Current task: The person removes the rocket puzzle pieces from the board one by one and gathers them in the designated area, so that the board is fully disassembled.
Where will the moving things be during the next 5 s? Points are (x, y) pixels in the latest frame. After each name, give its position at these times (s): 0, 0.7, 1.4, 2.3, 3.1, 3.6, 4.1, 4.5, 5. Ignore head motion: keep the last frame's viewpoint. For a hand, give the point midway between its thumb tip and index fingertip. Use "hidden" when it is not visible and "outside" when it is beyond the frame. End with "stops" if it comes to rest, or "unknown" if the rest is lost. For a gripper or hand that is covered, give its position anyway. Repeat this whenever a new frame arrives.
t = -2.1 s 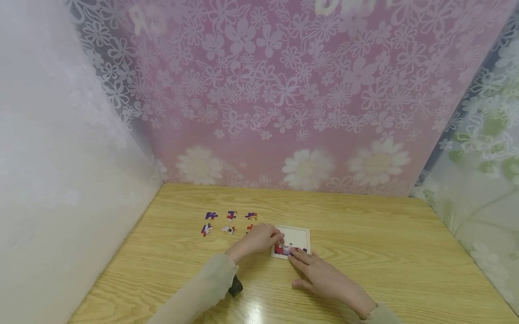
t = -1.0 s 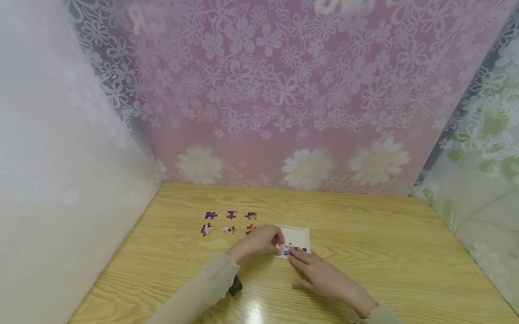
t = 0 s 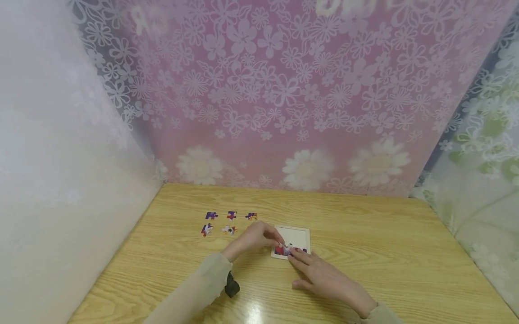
red and white puzzle piece: (280, 250) (278, 248) (252, 242) (203, 244) stops
left hand: (287, 243) (282, 240) (255, 234) (209, 238) (206, 241) (206, 243) (206, 242) (205, 238) (225, 222)

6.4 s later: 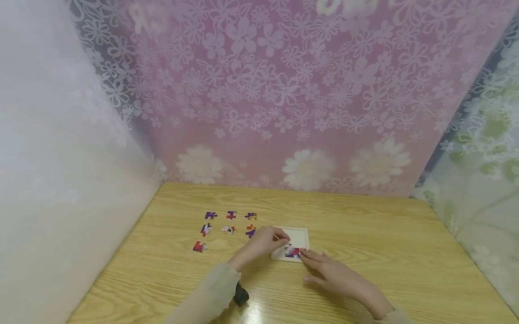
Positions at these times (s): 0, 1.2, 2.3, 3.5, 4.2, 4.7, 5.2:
white and purple puzzle piece: (289, 252) (290, 251) (291, 251) (274, 243) (237, 238) (227, 245) (228, 246)
left hand: (294, 242) (296, 243) (298, 244) (280, 235) (242, 231) (233, 238) (235, 242)

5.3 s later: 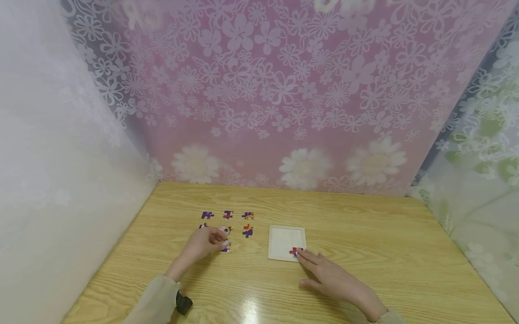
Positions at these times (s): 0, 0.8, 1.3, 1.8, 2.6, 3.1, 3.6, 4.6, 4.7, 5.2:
blue and red puzzle piece: (296, 252) (296, 252) (296, 252) (296, 252) (296, 252) (296, 252) (298, 253) (298, 252) (298, 252) (288, 244)
left hand: (231, 243) (237, 232) (272, 235) (289, 245) (296, 244) (300, 246) (300, 246) (300, 248) (300, 248) (290, 240)

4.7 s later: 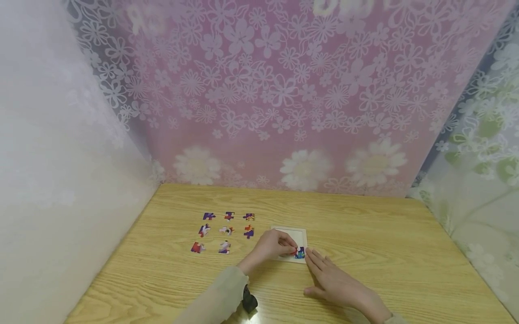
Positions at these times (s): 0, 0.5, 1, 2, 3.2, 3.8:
blue and red puzzle piece: (298, 253) (289, 244) (269, 237) (248, 245) stops
left hand: (301, 249) (291, 240) (272, 232) (253, 238) (252, 244) unknown

